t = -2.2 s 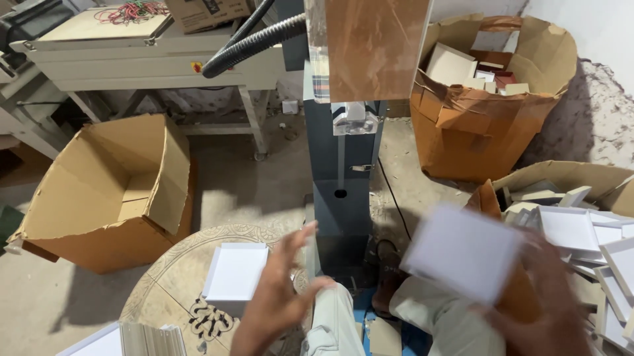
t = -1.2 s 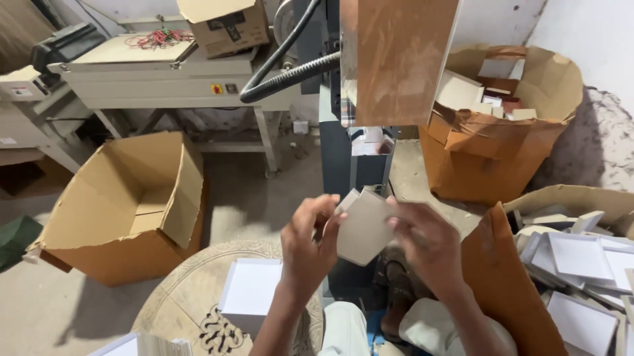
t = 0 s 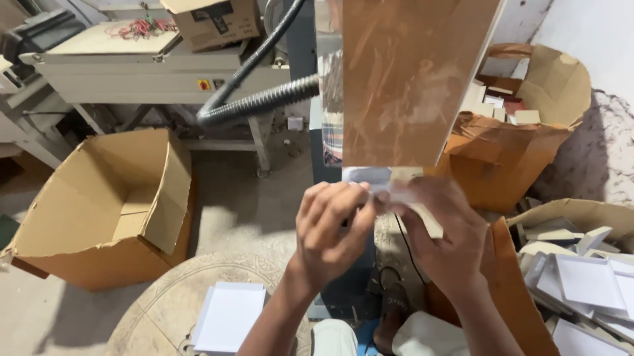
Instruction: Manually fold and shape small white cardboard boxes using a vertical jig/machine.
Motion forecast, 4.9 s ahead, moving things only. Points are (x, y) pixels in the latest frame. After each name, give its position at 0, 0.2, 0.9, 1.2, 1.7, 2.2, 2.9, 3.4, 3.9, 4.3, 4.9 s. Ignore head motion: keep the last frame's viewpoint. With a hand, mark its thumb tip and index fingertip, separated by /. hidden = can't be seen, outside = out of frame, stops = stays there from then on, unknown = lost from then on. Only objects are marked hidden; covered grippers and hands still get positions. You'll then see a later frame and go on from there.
small white cardboard box tray: (381, 194) (363, 187) (390, 211) (361, 190) (376, 198) (361, 193) (392, 329) outside outside outside hidden
left hand: (368, 201)/(373, 196) (333, 176)/(335, 167) (364, 215)/(372, 207) (329, 177)/(332, 168) (360, 202)/(367, 194) (329, 177)/(335, 165) outside/(335, 240) outside/(334, 328) outside/(360, 348) outside outside/(330, 355)
right hand: (392, 206)/(390, 189) (398, 186)/(404, 164) (395, 217)/(394, 192) (392, 188)/(397, 172) (391, 197)/(398, 175) (388, 187)/(393, 165) (406, 335)/(403, 329) outside/(465, 308) outside outside unknown

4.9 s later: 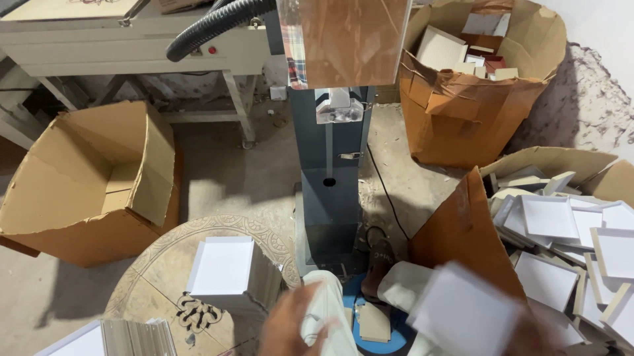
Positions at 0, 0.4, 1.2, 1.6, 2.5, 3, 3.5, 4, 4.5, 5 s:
small white cardboard box tray: (222, 266) (221, 262) (348, 148) (336, 131) (337, 129) (354, 130) (334, 127) (336, 133) (345, 126) (345, 130)
left hand: (331, 324)/(317, 282) (249, 273)/(245, 273) (317, 146)/(312, 126) (307, 126)/(313, 103) (305, 125)/(308, 103) (311, 131)/(321, 117) (296, 132)/(299, 111) (297, 135)/(303, 115) (313, 124)/(316, 106) (312, 126)/(315, 106)

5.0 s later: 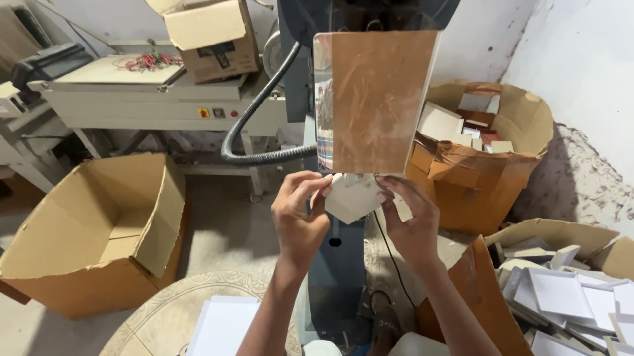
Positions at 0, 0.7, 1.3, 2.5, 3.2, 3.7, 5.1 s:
small white cardboard box tray: (353, 196) (372, 332) (399, 345) (589, 303) stops
small white cardboard box tray: (224, 326) (224, 326) (224, 326) (347, 242) (345, 200) (346, 194) (344, 200)
left hand: (324, 191)/(327, 175) outside/(319, 279) outside/(328, 293) (315, 236)/(314, 228) (320, 188)/(322, 182) stops
right hand: (382, 197)/(382, 180) outside/(417, 322) outside/(464, 309) (372, 250)/(371, 226) (371, 196)/(375, 186) (378, 194)/(378, 179) (369, 204)/(372, 182)

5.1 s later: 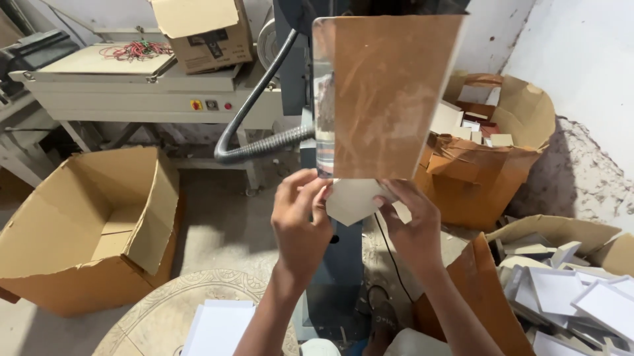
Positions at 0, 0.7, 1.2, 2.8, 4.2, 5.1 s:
small white cardboard box tray: (353, 200) (354, 199) (365, 208) (606, 328) stops
small white cardboard box tray: (220, 329) (220, 329) (220, 329) (218, 333) (359, 194) (366, 201)
left hand: (324, 190)/(330, 181) (325, 184)/(327, 176) (345, 244)/(325, 187) (244, 344)/(240, 346) (341, 199)/(352, 184) (348, 210)/(356, 196)
right hand: (378, 202)/(381, 179) (385, 197)/(385, 177) (401, 243)/(399, 227) unknown

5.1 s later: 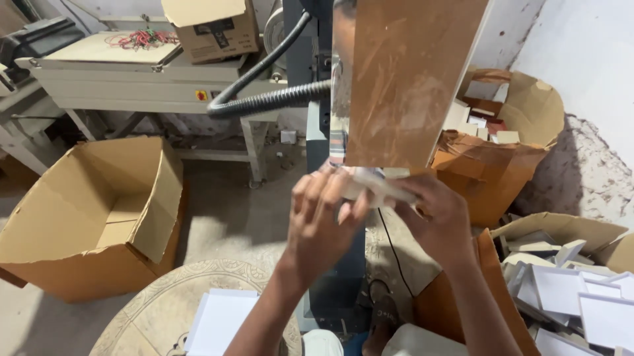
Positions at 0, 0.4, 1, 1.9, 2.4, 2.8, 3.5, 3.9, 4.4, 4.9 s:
small white cardboard box tray: (376, 187) (359, 190) (376, 176) (372, 280) outside outside outside outside (582, 327) (582, 327)
left hand: (358, 197)/(367, 181) (331, 179)/(339, 165) (345, 186)/(354, 178) (347, 320)/(331, 233) outside outside outside outside/(285, 327) (255, 334)/(247, 334) (253, 330)/(249, 327)
right hand: (394, 202)/(394, 179) (390, 190)/(390, 170) (387, 196)/(396, 171) (405, 310)/(405, 293) outside outside outside unknown

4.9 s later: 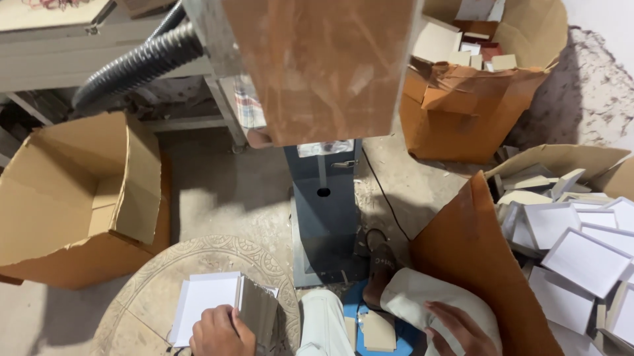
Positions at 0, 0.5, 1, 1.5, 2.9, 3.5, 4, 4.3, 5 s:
small white cardboard box tray: (206, 307) (204, 297) (288, 306) (373, 315) (314, 154) (312, 154) (317, 158) (336, 170) (311, 157)
right hand: (429, 330)/(428, 303) (411, 316)/(407, 298) (414, 306)/(410, 288) (391, 317)/(389, 292) (350, 141)/(348, 130) (345, 155)/(344, 128) (346, 153)/(351, 130) (329, 190)/(329, 148) (348, 146)/(369, 118)

